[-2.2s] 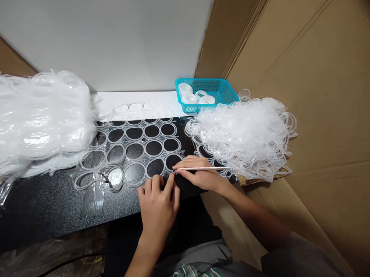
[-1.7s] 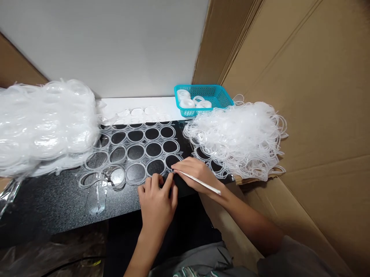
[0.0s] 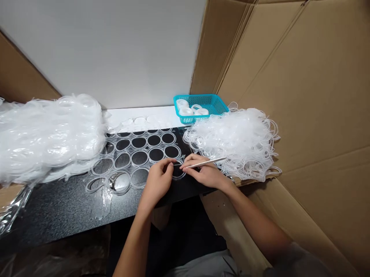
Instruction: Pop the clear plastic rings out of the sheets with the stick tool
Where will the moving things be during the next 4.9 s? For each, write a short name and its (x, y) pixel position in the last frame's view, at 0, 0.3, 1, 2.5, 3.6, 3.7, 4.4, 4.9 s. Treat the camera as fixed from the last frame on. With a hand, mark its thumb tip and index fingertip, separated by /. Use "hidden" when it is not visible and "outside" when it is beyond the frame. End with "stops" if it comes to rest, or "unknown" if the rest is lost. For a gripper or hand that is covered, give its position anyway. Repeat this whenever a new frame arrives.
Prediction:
white stick tool: (203, 162) (204, 170) (205, 170) (186, 180) (193, 197) (194, 200) (203, 213) (228, 253)
clear plastic ring sheet: (139, 154) (140, 152) (140, 153) (142, 154) (141, 152) (140, 154) (134, 162) (134, 162)
thin clear plastic ring: hidden hidden hidden hidden (150, 188) (148, 191) (143, 208) (145, 242)
left hand: (175, 164)/(178, 162) (178, 162)/(179, 166) (159, 158)/(156, 166) (167, 171)/(165, 173) (144, 184)/(145, 186) (142, 185)/(143, 187) (123, 207)/(128, 206) (119, 245)/(127, 238)
right hand: (183, 169)/(179, 170) (184, 170)/(179, 170) (184, 170)/(179, 171) (167, 169)/(161, 172) (155, 193)/(152, 190) (154, 193)/(153, 195) (159, 202)/(161, 206) (168, 235)/(170, 238)

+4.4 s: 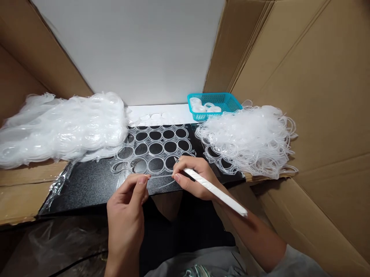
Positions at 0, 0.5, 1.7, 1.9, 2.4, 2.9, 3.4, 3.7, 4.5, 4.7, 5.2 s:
white stick tool: (213, 189) (234, 217) (273, 111) (269, 123) (189, 155) (191, 155) (191, 158) (191, 158) (192, 163) (193, 163) (192, 158)
thin clear plastic ring: (161, 181) (165, 202) (264, 103) hidden hidden hidden hidden hidden hidden hidden hidden
left hand: (147, 177)/(149, 180) (147, 199)/(150, 199) (152, 179)/(148, 176) (141, 165)/(140, 164) (169, 176)/(167, 161) (168, 179)/(168, 166) stops
right hand: (175, 177)/(176, 181) (183, 198)/(185, 202) (269, 102)/(262, 104) (259, 108)/(251, 108) (168, 154)/(162, 156) (170, 162)/(171, 162) (170, 164)/(171, 164) stops

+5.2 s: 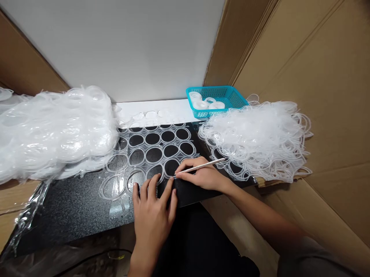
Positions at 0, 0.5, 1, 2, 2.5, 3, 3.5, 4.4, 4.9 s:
white stick tool: (200, 166) (199, 163) (200, 193) (183, 138) (122, 125) (167, 90) (204, 73) (215, 149) (215, 150)
clear plastic ring sheet: (153, 149) (154, 148) (154, 149) (153, 150) (152, 155) (121, 143) (133, 154) (152, 144) (156, 143)
left hand: (171, 192)/(173, 178) (170, 191)/(173, 178) (171, 188)/(171, 176) (166, 204)/(172, 189) (106, 193)/(110, 196) outside unknown
right hand: (176, 175)/(175, 176) (177, 173)/(177, 175) (176, 179)/(168, 177) (167, 126)/(159, 126) (118, 125)/(113, 120) (149, 91)/(155, 94) (176, 52)/(185, 60) (197, 159)/(195, 159) (197, 160)/(195, 161)

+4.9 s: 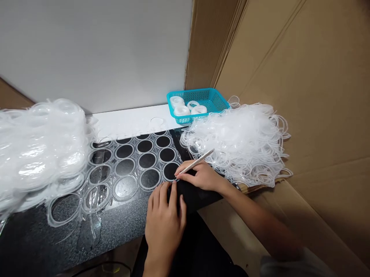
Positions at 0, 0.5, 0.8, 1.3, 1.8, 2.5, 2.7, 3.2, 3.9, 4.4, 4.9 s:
white stick tool: (195, 163) (194, 177) (174, 133) (170, 168) (172, 171) (142, 139) (138, 150) (147, 169) (148, 173) (151, 198) (151, 178)
clear plastic ring sheet: (127, 165) (126, 166) (125, 169) (122, 170) (123, 171) (122, 169) (118, 173) (121, 171) (121, 171) (122, 172) (120, 174)
left hand: (179, 197)/(177, 182) (179, 195)/(175, 183) (179, 196)/(176, 184) (161, 212)/(159, 196) (162, 210)/(159, 195) (162, 211)/(160, 197) (145, 219)/(144, 202) (137, 221)/(133, 204) (137, 219)/(133, 203) (138, 217)/(131, 203) (137, 222)/(132, 206)
right hand: (177, 175)/(175, 177) (175, 168)/(165, 168) (162, 128)/(161, 133) (151, 186)/(150, 188) (153, 186)/(151, 188) (138, 138)/(136, 143) (125, 158)/(122, 162) (128, 193)/(128, 197) (129, 195)/(129, 199) (128, 189)/(120, 189) (131, 199)/(127, 202)

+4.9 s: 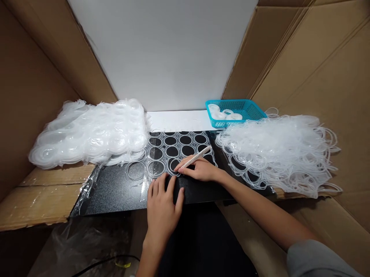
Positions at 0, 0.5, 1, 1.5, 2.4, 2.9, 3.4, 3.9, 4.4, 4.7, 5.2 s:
white stick tool: (194, 158) (194, 164) (179, 151) (173, 127) (172, 155) (170, 157) (170, 161) (170, 170) (163, 127) (169, 142) (167, 144)
left hand: (180, 189)/(176, 177) (180, 189)/(176, 177) (179, 188)/(175, 177) (179, 189)/(177, 179) (152, 187)/(149, 179) (154, 188)/(156, 180) (154, 188)/(156, 179) (154, 190)/(155, 182) (152, 188)/(151, 184) (161, 174)/(160, 162) (161, 177)/(160, 165)
right hand: (178, 170)/(174, 173) (177, 173)/(172, 175) (173, 147)/(165, 148) (165, 125)/(161, 129) (158, 171)/(155, 172) (157, 171)/(155, 173) (156, 174)/(153, 177) (157, 165)/(150, 166) (155, 130)/(150, 133) (154, 154)/(151, 154) (154, 157)/(153, 160)

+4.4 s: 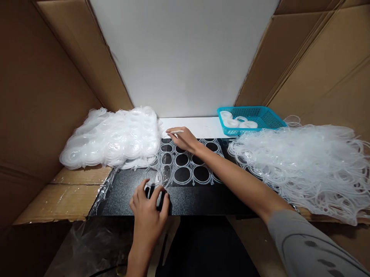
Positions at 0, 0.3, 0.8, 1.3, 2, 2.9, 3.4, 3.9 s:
white stick tool: (176, 132) (180, 148) (179, 150) (178, 169) (190, 118) (195, 147) (195, 159) (194, 126)
left hand: (163, 193)/(163, 189) (173, 179)/(172, 168) (172, 182)/(171, 170) (173, 181)/(171, 169) (173, 183)/(171, 172) (188, 180)/(186, 168) stops
right hand: (167, 135)/(163, 138) (166, 159)/(163, 159) (166, 162)/(164, 165) (165, 168)/(162, 169) (180, 123)/(177, 127) (182, 159)/(180, 162) (182, 163)/(178, 165) (188, 126)/(184, 130)

